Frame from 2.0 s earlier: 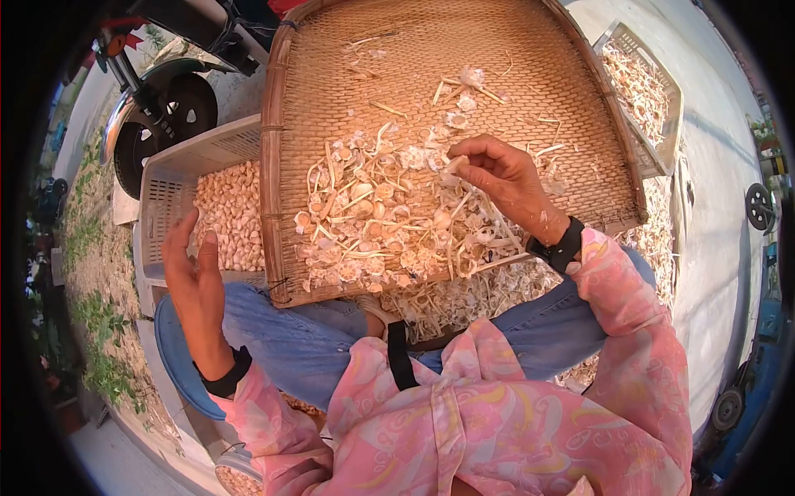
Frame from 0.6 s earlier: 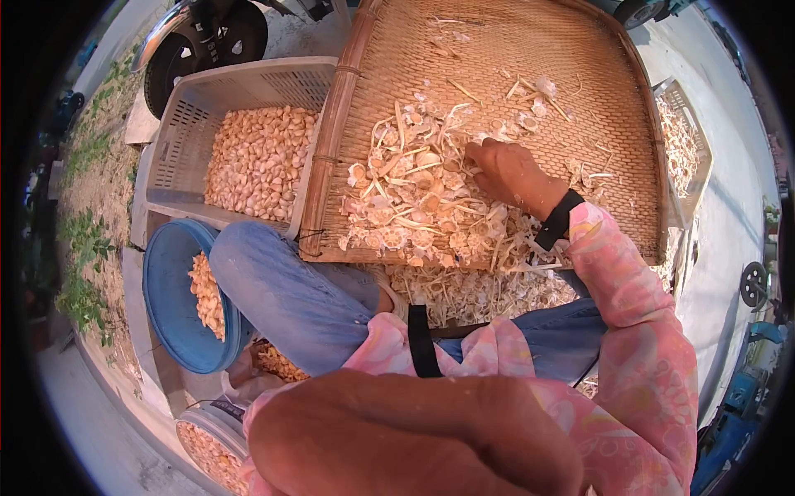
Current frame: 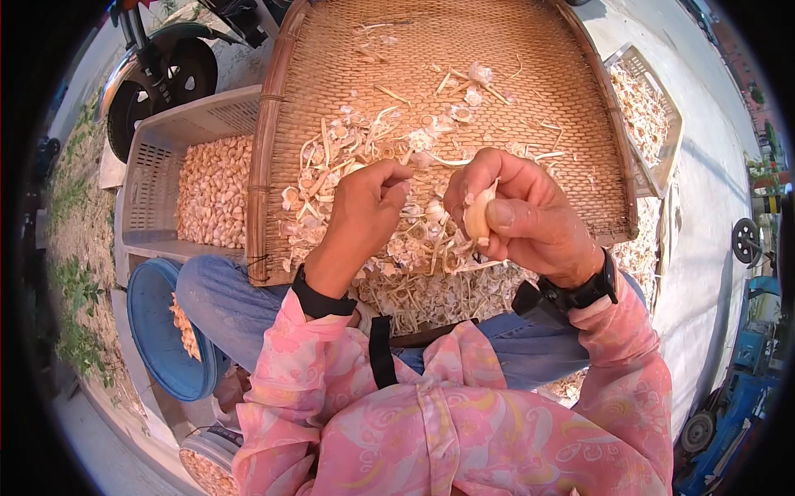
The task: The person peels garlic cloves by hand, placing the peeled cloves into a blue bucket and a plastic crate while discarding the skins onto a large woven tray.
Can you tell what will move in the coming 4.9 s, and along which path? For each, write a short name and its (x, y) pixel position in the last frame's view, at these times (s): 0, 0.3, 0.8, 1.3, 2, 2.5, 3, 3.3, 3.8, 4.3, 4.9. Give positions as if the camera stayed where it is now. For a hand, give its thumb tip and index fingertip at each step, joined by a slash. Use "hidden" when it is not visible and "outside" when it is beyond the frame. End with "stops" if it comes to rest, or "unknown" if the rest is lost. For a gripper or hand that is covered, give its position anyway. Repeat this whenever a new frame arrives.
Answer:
garlic clove: (478, 215) (403, 196) (286, 174) (208, 165) hidden hidden hidden hidden hidden hidden hidden
garlic clove: hidden hidden hidden (325, 198) hidden hidden hidden (433, 189) hidden hidden hidden
garlic clove: hidden hidden hidden hidden hidden (476, 184) (482, 175) (467, 167) hidden hidden hidden
left hand: (405, 188)/(409, 178) (455, 180)/(453, 168) (448, 166)/(449, 156) (306, 203)/(314, 187) (425, 193)/(423, 175) (472, 175)/(473, 176) (466, 167)/(473, 175) (441, 154)/(457, 159) (187, 191)/(194, 177) (370, 244)/(374, 258) (255, 395)/(256, 390)
right hand: (493, 209)/(471, 196) (684, 456)/(659, 472) (718, 439)/(698, 453) (290, 118)/(282, 98) (476, 201)/(475, 190) (481, 191)/(488, 180) (488, 158)/(486, 161) (487, 174)/(481, 166) (450, 191)/(451, 181) (423, 272)/(425, 260) (434, 223)/(417, 211)

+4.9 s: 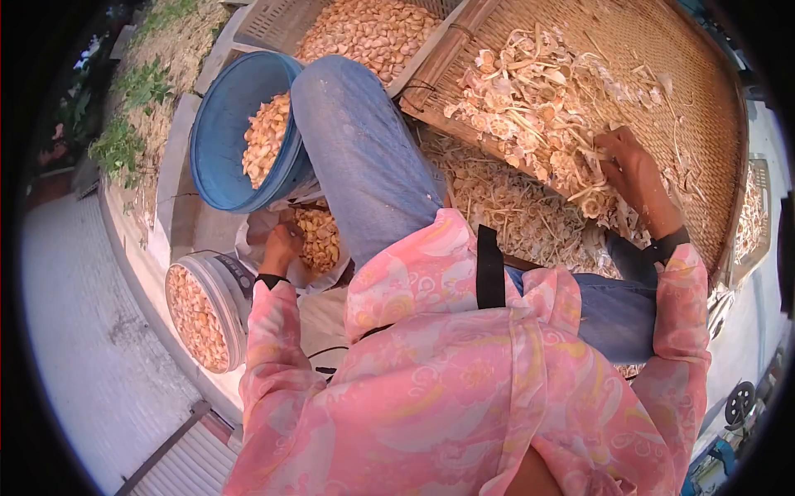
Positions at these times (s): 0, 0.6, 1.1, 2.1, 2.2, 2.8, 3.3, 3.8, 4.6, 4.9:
garlic clove: hidden (605, 146) (630, 131) (598, 147) (605, 171) hidden hidden hidden hidden hidden
garlic clove: hidden hidden hidden hidden hidden hidden (634, 122) outside hidden hidden
left hand: (296, 238)/(299, 234) (612, 138)/(608, 131) (629, 123)/(627, 121) (599, 125)/(612, 135) (599, 132)/(616, 145) (489, 4)/(488, 4) (631, 120)/(633, 113) outside (605, 106)/(620, 92) (625, 124)/(649, 102)
right hand: (606, 162)/(600, 142) (607, 161)/(615, 157) (629, 142)/(641, 143) (652, 137)/(649, 133) (623, 150)/(618, 135) (583, 87)/(584, 85) (640, 105)/(632, 118) (613, 106)/(613, 99) (634, 130)/(633, 129) (636, 124)/(626, 135)

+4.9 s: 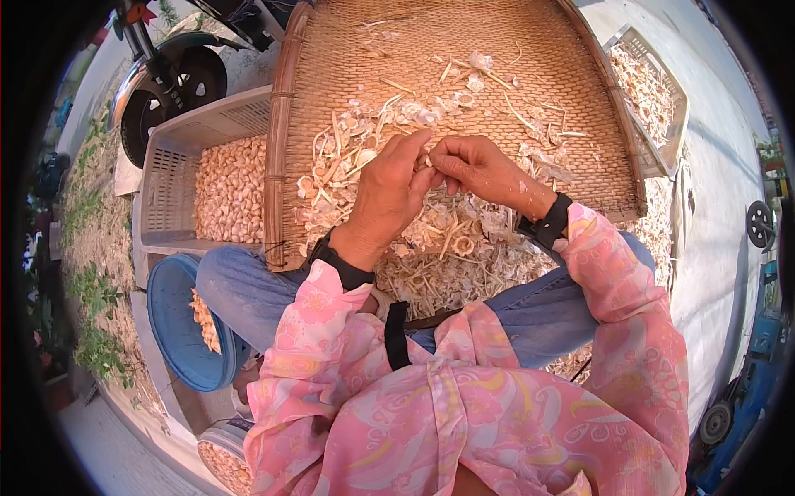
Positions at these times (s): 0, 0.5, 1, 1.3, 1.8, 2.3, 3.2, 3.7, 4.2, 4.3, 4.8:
garlic clove: (426, 157) (427, 172) (422, 178) (418, 178) (420, 179) (397, 175) hidden hidden hidden hidden hidden
garlic clove: hidden hidden hidden hidden hidden hidden hidden hidden (410, 186) (398, 248) hidden
left hand: (423, 170)/(429, 132) (423, 179)/(427, 160) (420, 181)/(424, 176) (418, 180)/(421, 175) (414, 183)/(423, 173) (399, 177)/(400, 169) (153, 215)/(149, 217) (374, 192)/(380, 178) (402, 189)/(410, 179) (381, 252)/(409, 228) outside
right hand: (432, 162)/(434, 175) (438, 181)/(446, 173) (425, 181)/(438, 178) (422, 183)/(436, 177) (433, 169)/(439, 190) (413, 185)/(407, 168) (421, 193)/(416, 172) (455, 215)/(451, 206) (448, 181)/(449, 178) (435, 176)/(430, 169) (395, 174)/(387, 155)

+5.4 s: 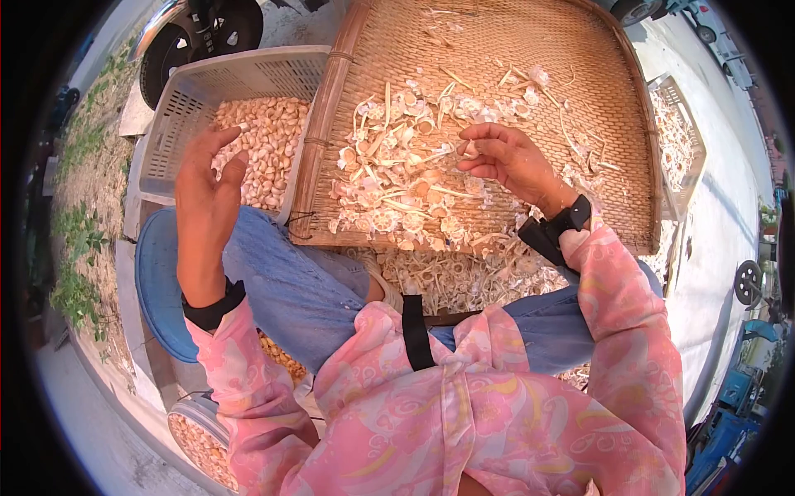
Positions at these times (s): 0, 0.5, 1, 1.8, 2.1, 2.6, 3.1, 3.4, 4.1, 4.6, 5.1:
garlic clove: (471, 149) hidden hidden (587, 134) hidden hidden hidden hidden hidden hidden hidden
garlic clove: hidden hidden hidden hidden hidden (405, 136) (435, 133) (469, 140) (487, 184) (475, 187) (498, 203)
left hand: (233, 151)/(227, 129) (432, 158)/(436, 144) (441, 172)/(446, 160) (442, 135)/(448, 122) (387, 168)/(409, 166) (345, 137)/(348, 129) (423, 126)/(425, 123) (470, 138)/(469, 129) (483, 172)/(479, 171) (465, 175)/(476, 175) (494, 192)/(506, 186)
right hand: (478, 143)/(465, 139) (708, 450)/(711, 458) unknown

